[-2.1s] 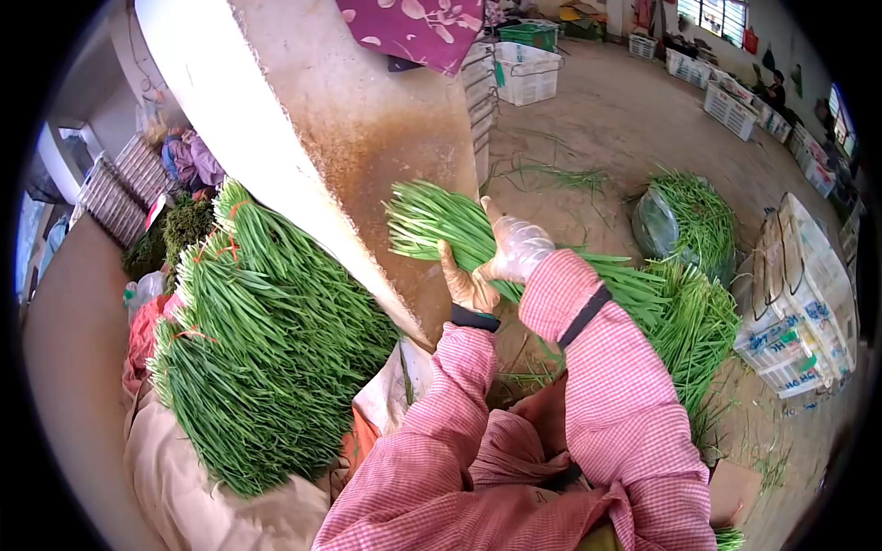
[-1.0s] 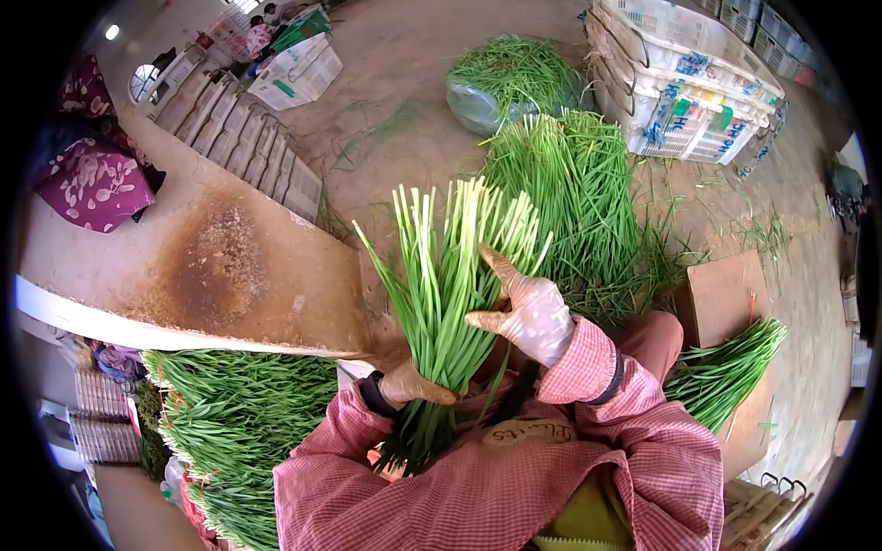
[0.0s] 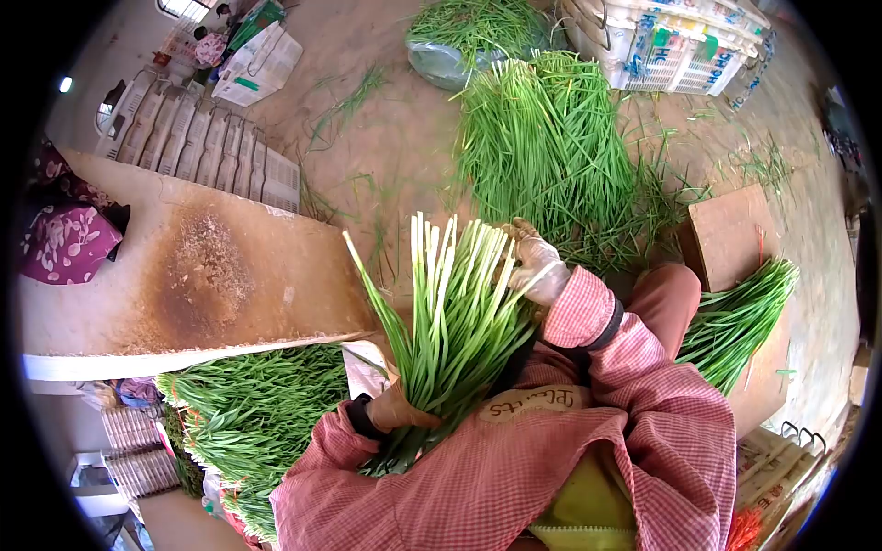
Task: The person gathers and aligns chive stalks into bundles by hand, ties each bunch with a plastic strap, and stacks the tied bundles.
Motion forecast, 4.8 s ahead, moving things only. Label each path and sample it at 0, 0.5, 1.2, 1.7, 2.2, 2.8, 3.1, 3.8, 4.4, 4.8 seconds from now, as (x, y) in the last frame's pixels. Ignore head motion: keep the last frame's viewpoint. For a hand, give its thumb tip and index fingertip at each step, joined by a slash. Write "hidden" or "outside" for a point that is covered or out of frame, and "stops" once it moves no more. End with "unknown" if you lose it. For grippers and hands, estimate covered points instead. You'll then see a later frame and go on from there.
bunch of green chives: (444, 344) (396, 219) (440, 198) (422, 206) (388, 218) (444, 223) (425, 225) (434, 277) (428, 302) (410, 314)
left hand: (440, 424)/(456, 376) (329, 213)/(381, 175) (370, 156)/(451, 153) (343, 184)/(398, 161) (308, 196)/(360, 173) (379, 243)/(395, 205) (368, 303)/(390, 265) (425, 360)/(436, 331) (426, 378)/(443, 348) (415, 379)/(428, 356)
right hand: (504, 228)/(500, 222) (616, 251)/(634, 221) (539, 178)/(551, 131) (560, 232)/(550, 214) (643, 241)/(661, 212) (600, 193)/(549, 187) (629, 188)/(624, 203) (639, 191)/(630, 200) (527, 297)/(546, 248) (633, 197)/(660, 184)

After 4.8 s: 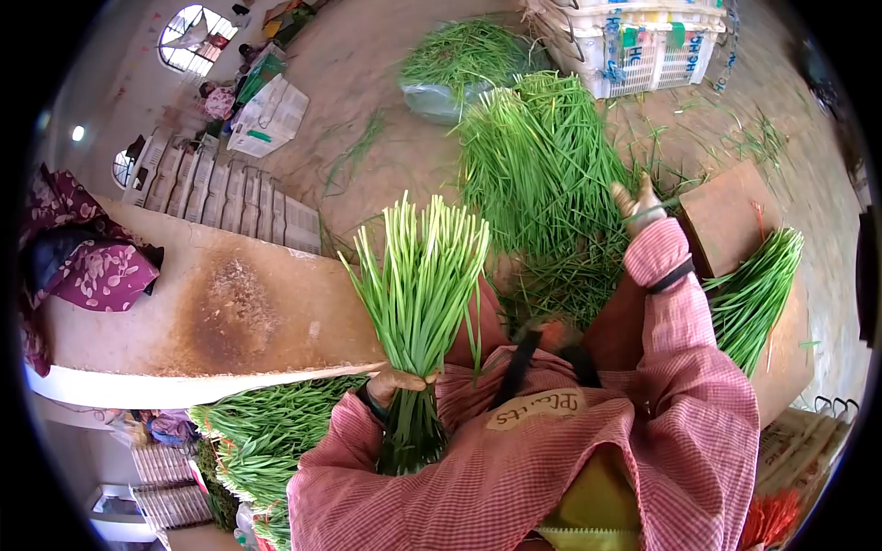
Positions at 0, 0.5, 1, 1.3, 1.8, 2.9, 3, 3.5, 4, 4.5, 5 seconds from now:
bunch of green chives: (416, 328) (663, 246) (817, 330) (778, 283) (793, 289) (790, 304) (790, 302) (790, 303) (765, 309) (774, 284) (774, 284)
red plastic strap: (759, 218) (759, 218) (759, 218) (759, 218) (759, 218) (780, 309) (782, 307) (786, 304) (753, 258) (736, 251) (744, 253)
left hand: (423, 386)/(435, 365) (621, 322)/(624, 289) (775, 362)/(775, 352) (755, 309)/(744, 268) (789, 298)/(767, 236) (780, 295)/(767, 236) (780, 295)/(767, 236) (780, 295)/(766, 238) (762, 284)/(753, 251) (756, 218)/(748, 216) (752, 241)/(750, 240)
right hand: (611, 196)/(637, 179) (611, 248)/(638, 213) (813, 314)/(822, 317) (774, 289)/(782, 292) (779, 289)/(790, 299) (804, 326)/(806, 327) (808, 318)/(809, 318) (817, 312)/(812, 303) (784, 264)/(781, 258) (773, 258)/(772, 253) (775, 255)/(774, 253)

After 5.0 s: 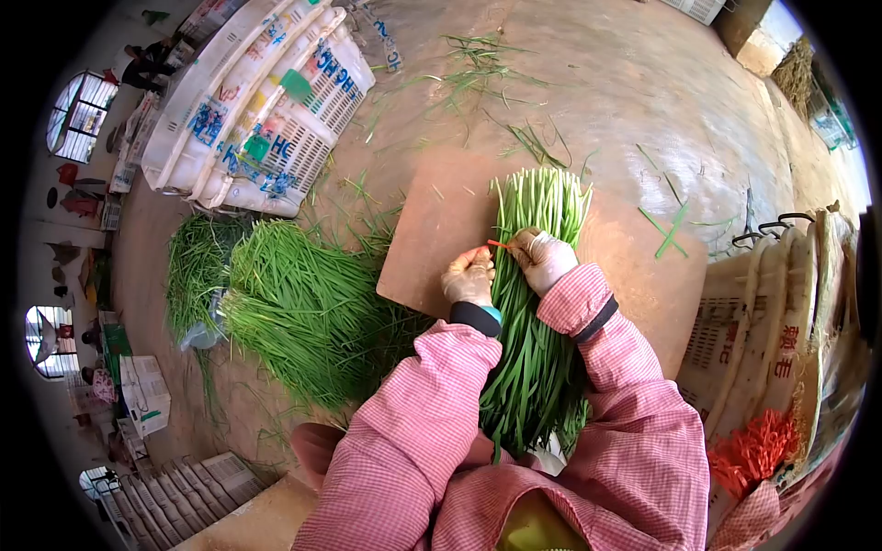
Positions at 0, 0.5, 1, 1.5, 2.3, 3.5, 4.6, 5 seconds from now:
bunch of green chives: (526, 306) (526, 306) (526, 306) (526, 306) (529, 305) (595, 373) (486, 273) (523, 278)
red plastic strap: (502, 245) (495, 233) (504, 239) (499, 238) (505, 264) (588, 292) (495, 284) (492, 304)
left hand: (484, 248)/(483, 246) (494, 240)/(489, 231) (497, 248)/(493, 240) (500, 241)/(497, 235) (558, 282)/(555, 277) (525, 307)/(583, 299) (495, 416)/(497, 385) (479, 336)/(463, 242)
right hand: (515, 251)/(513, 247) (509, 243)/(505, 239) (512, 250)/(508, 245) (512, 248)/(509, 239) (568, 280)/(563, 265) (555, 277)/(562, 287) (473, 276)/(454, 262) (480, 326)/(478, 319)

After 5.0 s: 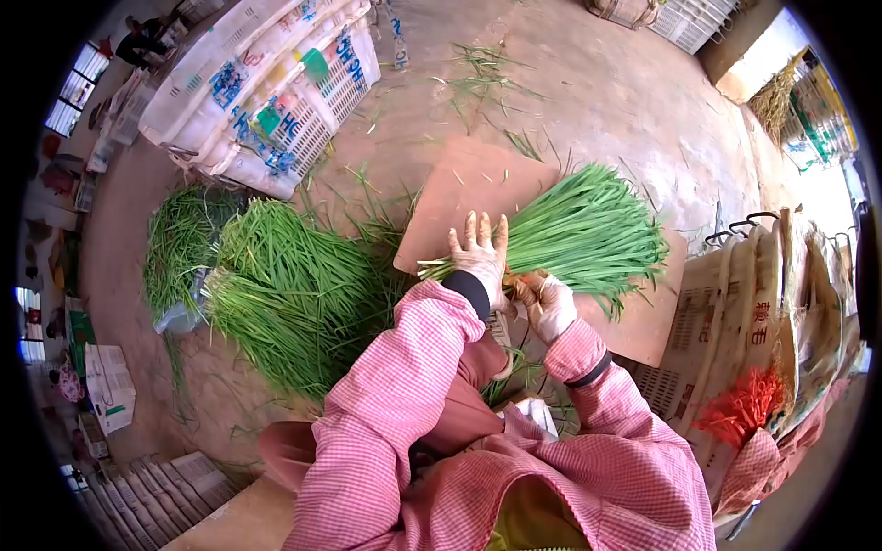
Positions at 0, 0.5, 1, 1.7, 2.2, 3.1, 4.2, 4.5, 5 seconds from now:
bunch of green chives: (551, 245) (551, 241) (551, 244) (557, 237) (555, 236) (554, 240) (611, 136) (600, 161) (315, 447)
red plastic strap: (513, 275) (505, 265) (512, 281) (515, 284) (485, 236) (496, 273) hidden hidden (196, 385)
left hand: (505, 302)/(497, 214) (510, 307)/(476, 229) (510, 301)/(479, 236) (507, 301)/(485, 260) (501, 287)/(487, 267) (515, 305)/(483, 260) (585, 265)/(583, 215) (554, 294)/(565, 243) (225, 422)/(262, 353)
right hand: (515, 286)/(512, 280) (513, 268)/(507, 275) (526, 293)/(521, 303) (510, 226)/(497, 249) (486, 176)/(476, 188) (624, 212)/(622, 200) (574, 269)/(564, 241) (568, 256)/(561, 231) (287, 433)/(216, 460)

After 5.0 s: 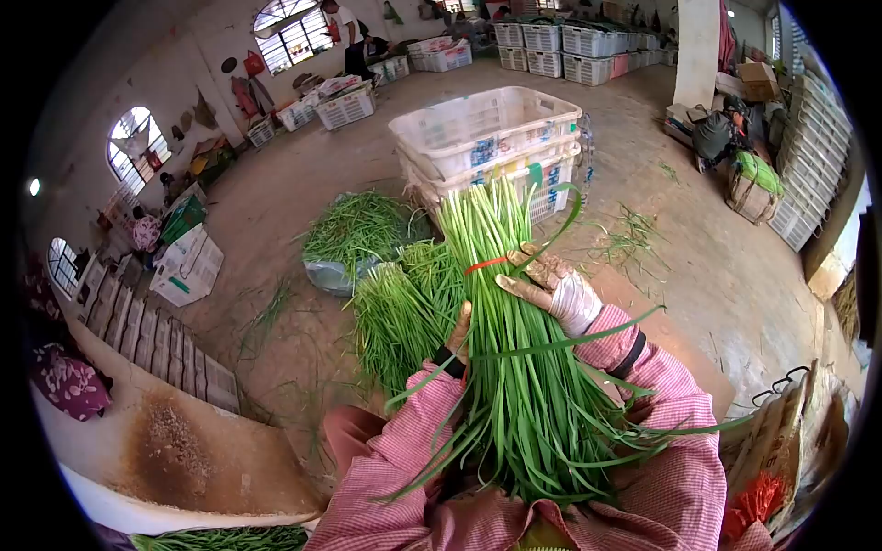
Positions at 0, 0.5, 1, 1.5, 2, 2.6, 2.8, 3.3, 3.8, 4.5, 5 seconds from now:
bunch of green chives: (517, 337) (340, 305) (349, 335) (331, 335) (378, 496) (370, 499) (371, 500) (374, 502) (346, 524) outside outside
red plastic strap: (487, 264) (288, 230) (322, 278) (316, 269) (388, 499) (384, 497) (386, 498) (391, 499) (358, 471) hidden outside
left hand: (465, 300)/(501, 290) (270, 291)/(291, 272) (307, 331)/(316, 299) (302, 340)/(294, 290) (397, 525)/(367, 490) (399, 529)/(346, 501) (400, 529)/(347, 504) (401, 527)/(349, 501) (363, 528)/(320, 494) unknown
right hand: (536, 303)/(502, 285) (497, 363)/(485, 337) (362, 404)/(361, 407) (306, 337)/(321, 278) (371, 424)/(365, 426) (376, 417)/(374, 410) (376, 440)/(369, 431) (375, 459)/(366, 448) (432, 450)/(413, 417) (222, 532)/(189, 484) (338, 405)/(327, 391)

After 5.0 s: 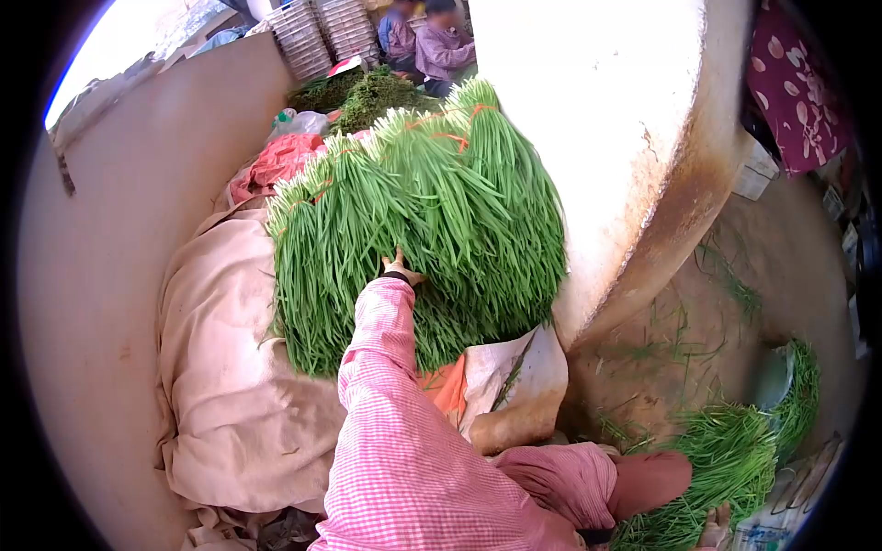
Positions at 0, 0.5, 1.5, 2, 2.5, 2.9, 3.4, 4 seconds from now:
handful of green chives: hidden hidden hidden hidden hidden (745, 478) (752, 457) (752, 467)
left hand: (424, 278)/(398, 251) (620, 409)/(627, 398) unknown
right hand: (725, 468)/(734, 449) outside outside outside outside (748, 513)/(750, 513) (763, 451)/(763, 457) (754, 461)/(762, 462)

